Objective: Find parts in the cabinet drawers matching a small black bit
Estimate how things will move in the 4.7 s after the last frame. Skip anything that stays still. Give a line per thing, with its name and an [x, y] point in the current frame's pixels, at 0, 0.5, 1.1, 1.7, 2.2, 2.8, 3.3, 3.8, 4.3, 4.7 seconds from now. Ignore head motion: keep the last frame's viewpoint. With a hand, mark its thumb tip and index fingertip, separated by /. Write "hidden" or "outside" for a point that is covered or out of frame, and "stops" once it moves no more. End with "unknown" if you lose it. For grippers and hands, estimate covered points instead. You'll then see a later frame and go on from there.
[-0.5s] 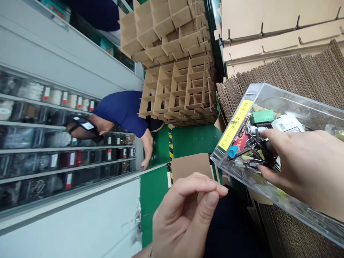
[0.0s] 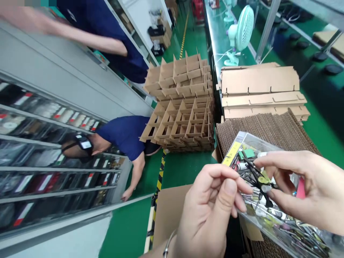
bunch of dark metal screwdriver bits: [259, 182] [274, 175] [267, 177] [270, 176] [273, 179] [277, 182] [274, 182] [271, 181] [271, 177] [275, 178]
left hand: [234, 182]/[243, 181] [264, 177]/[266, 170] [260, 184]/[258, 180] [251, 179]/[246, 178] [248, 172]/[243, 172] [255, 180]/[249, 179] [256, 181]/[250, 181] [256, 176]/[245, 176] [261, 173]/[245, 171] [251, 167]/[244, 165]
right hand: [264, 186]/[253, 170] [283, 180]/[274, 170] [277, 183]/[269, 177] [272, 188]/[254, 155] unknown

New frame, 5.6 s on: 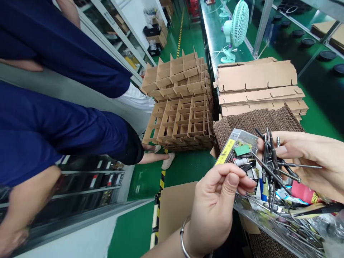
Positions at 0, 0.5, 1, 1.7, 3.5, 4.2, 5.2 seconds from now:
small black bit: hidden hidden hidden [251, 194] hidden [220, 174] hidden
bunch of dark metal screwdriver bits: [270, 166] [269, 166] [268, 169] [269, 176] hidden hidden hidden
left hand: [239, 174]/[247, 180] [247, 178]/[251, 180] [253, 183]/[250, 183] [256, 191]/[250, 187] [228, 174]/[229, 170] [229, 174]/[226, 170] unknown
right hand: [271, 151]/[251, 136] [271, 151]/[257, 137] [267, 152]/[254, 147] [271, 181]/[259, 161] unknown

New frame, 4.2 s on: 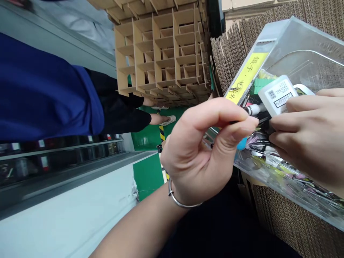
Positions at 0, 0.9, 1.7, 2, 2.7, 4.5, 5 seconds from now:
right hand: [285, 151]/[290, 154] [299, 151]/[306, 154] [292, 154]/[292, 156] [263, 147]/[272, 157] unknown

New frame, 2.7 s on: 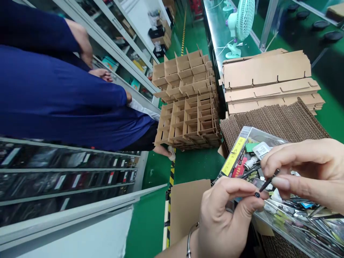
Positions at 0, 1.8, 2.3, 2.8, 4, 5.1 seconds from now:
left hand: [257, 201]/[254, 191] [205, 208]/[211, 205] [199, 209]/[206, 206] [200, 210]/[207, 205] [199, 211]/[207, 208] [215, 216]/[220, 209]
right hand: [269, 193]/[262, 180] [284, 195]/[261, 183] [272, 181]/[250, 177] [284, 189]/[269, 192] [276, 174]/[268, 177] [249, 170]/[241, 174]

